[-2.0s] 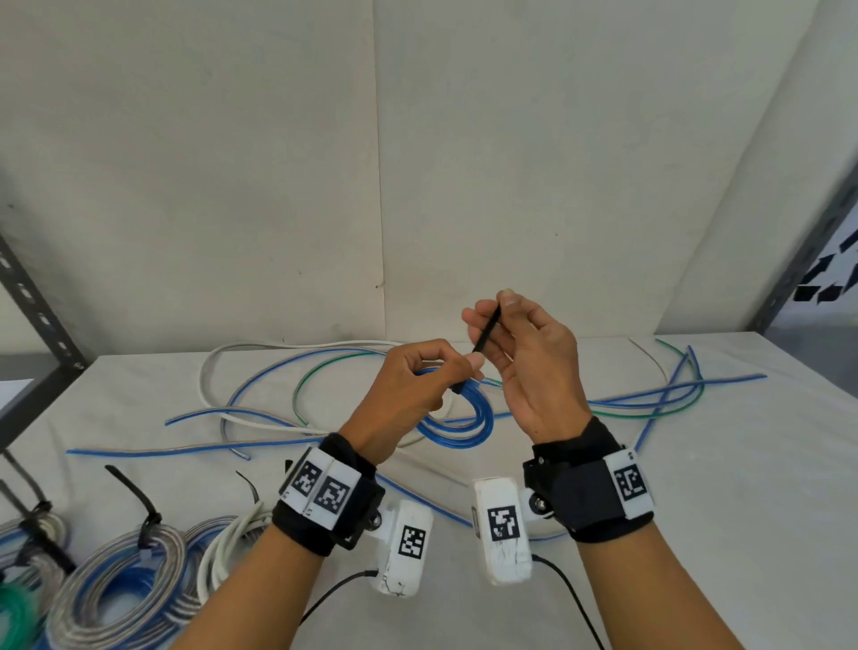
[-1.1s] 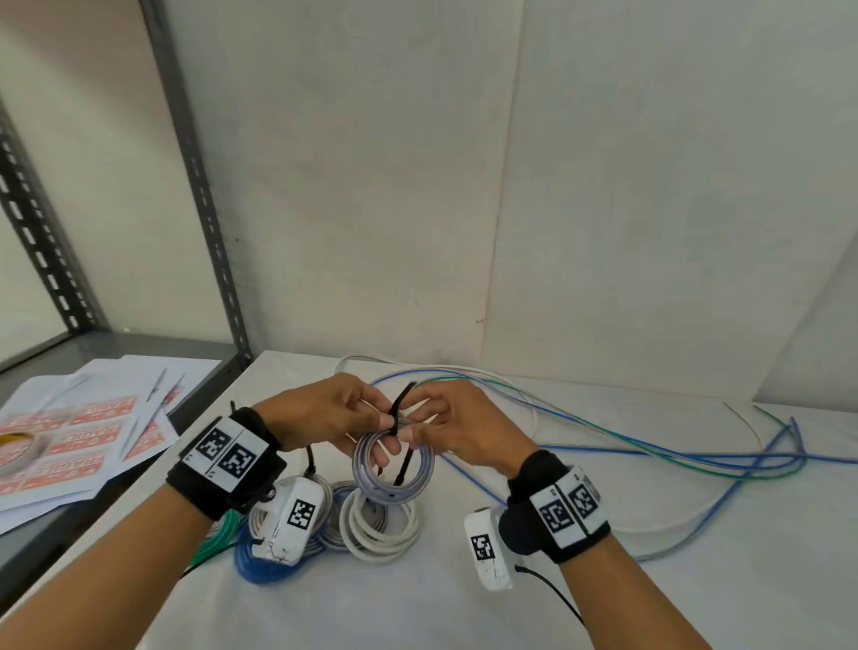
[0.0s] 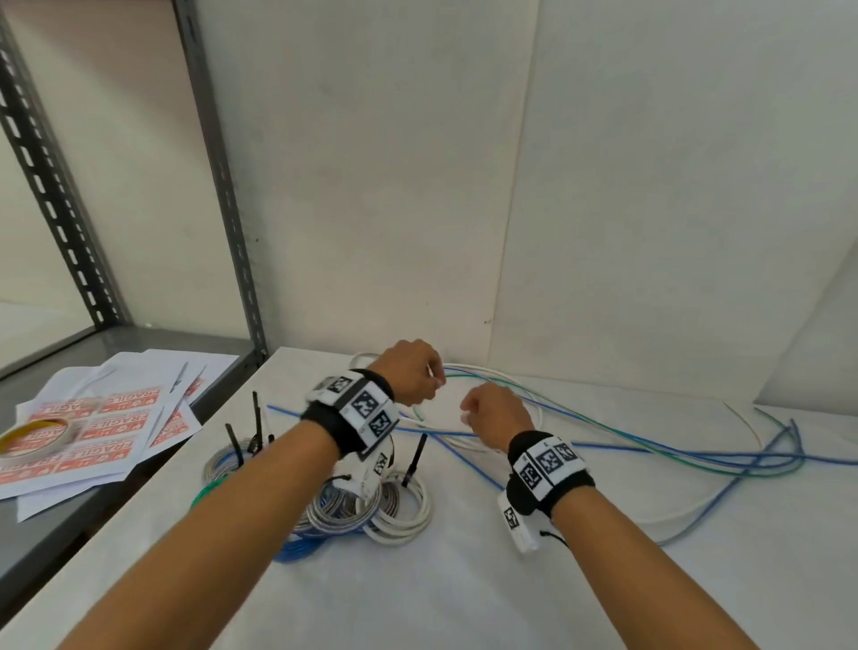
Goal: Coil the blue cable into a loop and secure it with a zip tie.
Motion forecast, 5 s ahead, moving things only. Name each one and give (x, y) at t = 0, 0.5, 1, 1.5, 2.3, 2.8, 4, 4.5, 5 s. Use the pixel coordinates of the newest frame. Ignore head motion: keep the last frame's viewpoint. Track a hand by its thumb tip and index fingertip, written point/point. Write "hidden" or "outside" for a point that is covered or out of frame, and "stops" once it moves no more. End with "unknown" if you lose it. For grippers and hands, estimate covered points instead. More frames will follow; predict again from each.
blue cable: (597, 446) (526, 335) (606, 299) (560, 278) (574, 312) (533, 352) (514, 326) (527, 369) (540, 350)
left hand: (434, 382)/(437, 385) (503, 360)/(494, 371) (526, 314)/(508, 343) (469, 297)/(474, 318) (499, 344)/(513, 346) (534, 363)/(531, 360) (486, 334)/(484, 331) (517, 378)/(511, 384) (520, 352)/(496, 381)
right hand: (460, 415)/(460, 413) (529, 348)/(527, 348) (636, 335)/(632, 337) (555, 351)/(554, 344) (585, 339)/(597, 348) (532, 360)/(541, 363) (511, 359)/(507, 350) (517, 385)/(518, 384) (543, 353)/(542, 348)

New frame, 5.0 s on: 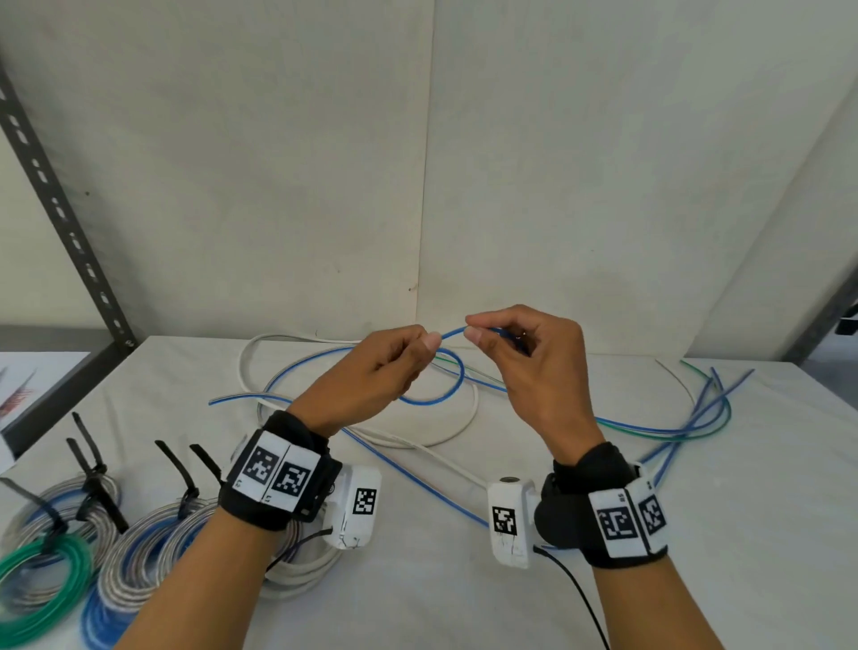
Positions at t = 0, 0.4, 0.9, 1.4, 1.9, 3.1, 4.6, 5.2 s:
blue cable: (436, 371) (424, 344) (432, 353) (424, 387) (418, 346) (441, 356) (428, 360) (437, 380)
left hand: (441, 331)/(412, 371) (404, 311)/(407, 346) (409, 320)/(420, 349) (428, 347)/(421, 397) (392, 294)/(397, 335) (420, 299)/(420, 352) (408, 300)/(403, 351) (429, 318)/(424, 369)
right hand: (471, 329)/(469, 323) (478, 317)/(479, 314) (457, 338)/(459, 334) (440, 373)/(441, 376) (448, 331)/(446, 329) (462, 337)/(462, 332) (457, 338)/(449, 328) (452, 347)/(445, 341)

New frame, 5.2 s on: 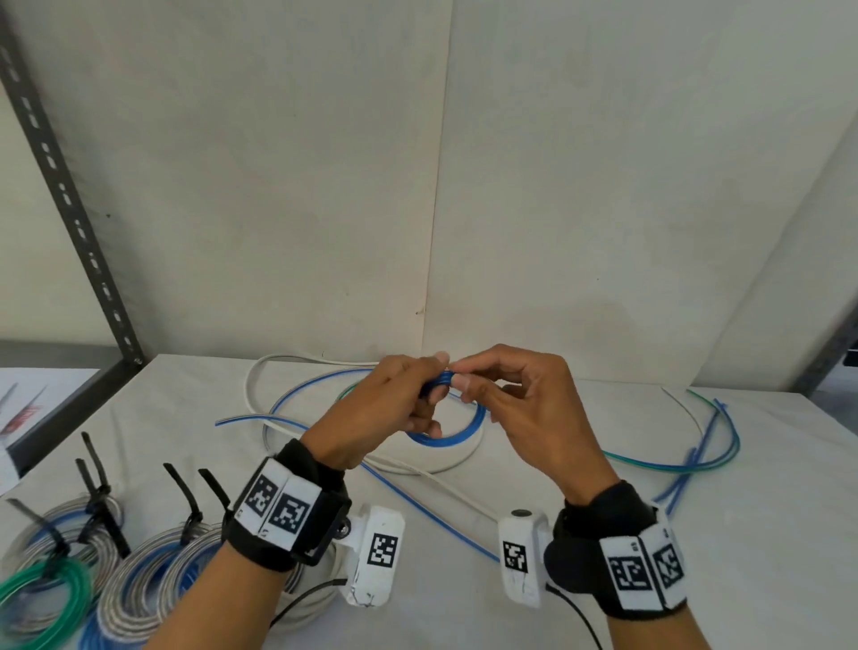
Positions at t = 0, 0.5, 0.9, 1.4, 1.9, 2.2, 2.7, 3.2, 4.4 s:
blue cable: (446, 409) (420, 351) (447, 396) (429, 357) (440, 392) (444, 387) (443, 373) (448, 409) (442, 391)
left hand: (439, 346)/(434, 397) (378, 298)/(386, 347) (441, 343)/(443, 391) (407, 310)/(412, 353) (426, 349)/(439, 375) (435, 363)/(447, 372) (428, 344)/(441, 349) (436, 329)/(442, 387) (421, 324)/(438, 380)
right hand: (461, 376)/(454, 370) (465, 353)/(462, 342) (475, 373)/(472, 367) (468, 353)/(470, 347) (471, 370)/(469, 362) (477, 362)/(471, 353) (488, 345)/(481, 343) (476, 369)/(460, 354) (472, 365)/(472, 358)

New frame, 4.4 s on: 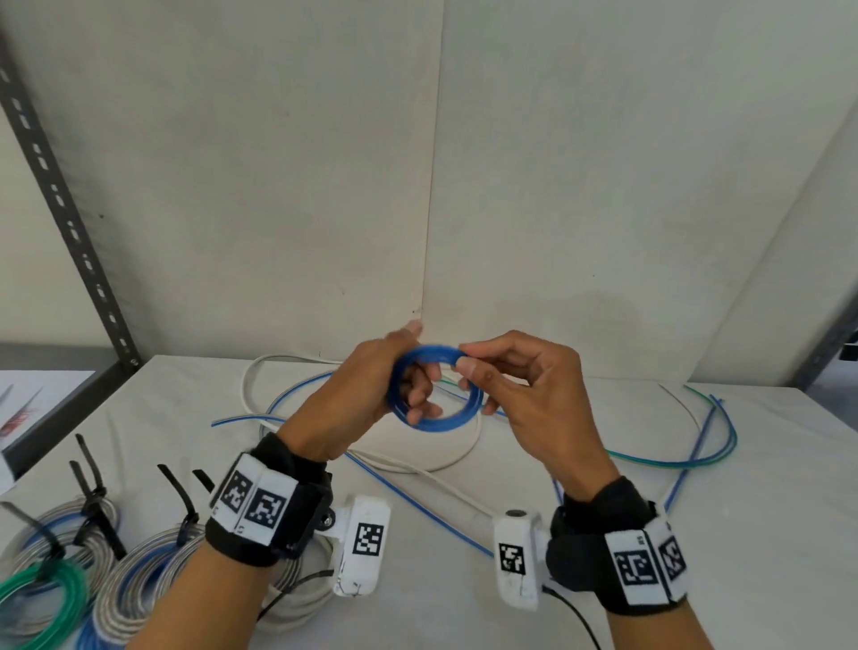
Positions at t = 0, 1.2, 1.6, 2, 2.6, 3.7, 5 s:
blue cable: (437, 389) (449, 394) (448, 400) (437, 376) (439, 414) (426, 372) (416, 354)
left hand: (415, 322)/(432, 378) (436, 380)/(442, 372) (437, 381)/(442, 370) (413, 356)/(424, 349) (433, 343)/(428, 401) (402, 304)/(394, 353) (378, 303)/(380, 346)
right hand: (467, 362)/(466, 356) (483, 363)/(482, 353) (493, 347)/(495, 338) (469, 356)/(470, 340) (450, 381)/(445, 370) (470, 347)/(466, 337) (471, 346)/(458, 334)

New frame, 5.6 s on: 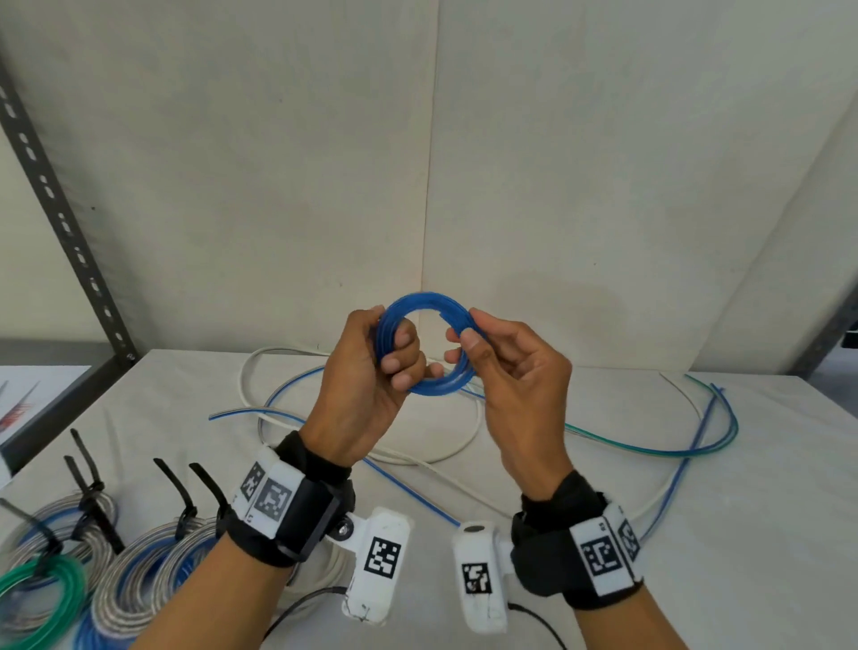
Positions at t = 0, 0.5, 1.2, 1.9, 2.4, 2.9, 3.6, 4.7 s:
blue cable: (426, 343) (443, 380) (441, 375) (656, 480) (775, 537) (519, 411) (418, 400) (439, 397)
black zip tie: hidden hidden hidden hidden hidden (555, 414) (432, 356) (447, 372)
left hand: (385, 307)/(399, 345) (424, 318)/(424, 370) (412, 318)/(414, 365) (665, 423)/(657, 458) (774, 468)/(774, 509) (513, 365)/(509, 392) (411, 364)/(425, 385) (447, 354)/(451, 362)
right hand: (468, 338)/(469, 318) (476, 340)/(459, 330) (455, 353)/(464, 328) (717, 428)/(724, 447) outside (575, 422)/(570, 426) (439, 396)/(431, 391) (462, 373)/(448, 405)

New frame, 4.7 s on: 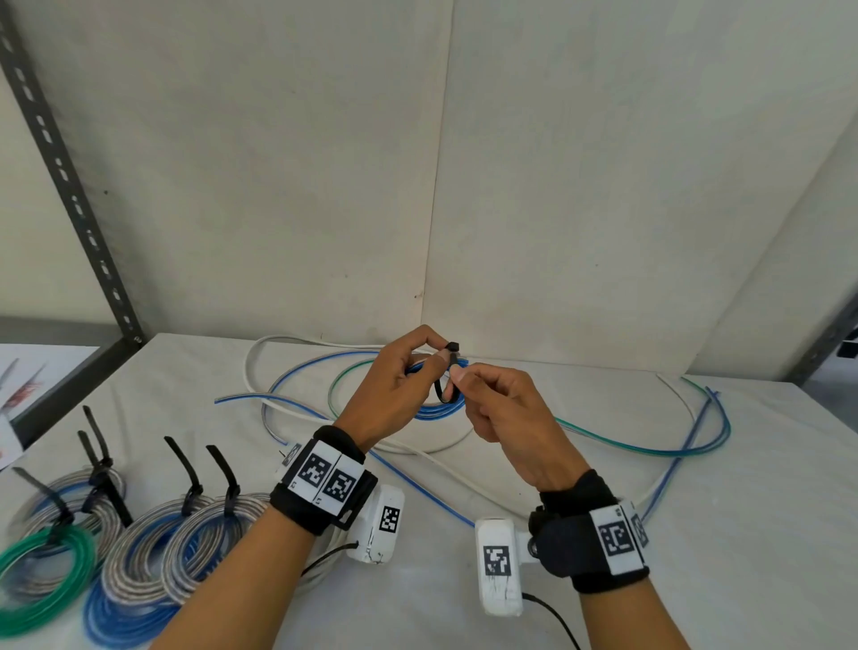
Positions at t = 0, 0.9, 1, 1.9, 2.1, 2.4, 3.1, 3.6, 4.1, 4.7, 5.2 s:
blue cable: (440, 389) (463, 404) (479, 429) (493, 448) (497, 445) (498, 444) (428, 447) (209, 528) (142, 606) outside hidden
black zip tie: (448, 365) (478, 379) (507, 378) (522, 375) (527, 370) (534, 370) (432, 362) (200, 432) (124, 547) hidden hidden
long blue cable: (436, 501) (436, 501) (436, 501) (436, 501) (436, 501) (436, 501) (436, 501) (436, 501) (436, 501) (415, 496) (409, 416)
left hand: (448, 348)/(453, 355) (473, 369)/(474, 383) (491, 388)/(488, 408) (513, 392)/(505, 432) (519, 383)/(508, 426) (523, 388)/(509, 431) (438, 392)/(423, 436) (188, 495)/(186, 498) (83, 452)/(124, 454) (374, 403)/(382, 401) (422, 416)/(419, 396)
right hand: (462, 366)/(448, 396) (489, 357)/(481, 350) (521, 347)/(520, 342) (544, 343)/(539, 340) (548, 337)/(543, 335) (561, 338)/(556, 333) (458, 322)/(456, 320) (182, 396)/(222, 389) (67, 490)/(135, 472) (382, 474)/(409, 448) (420, 403)/(422, 415)

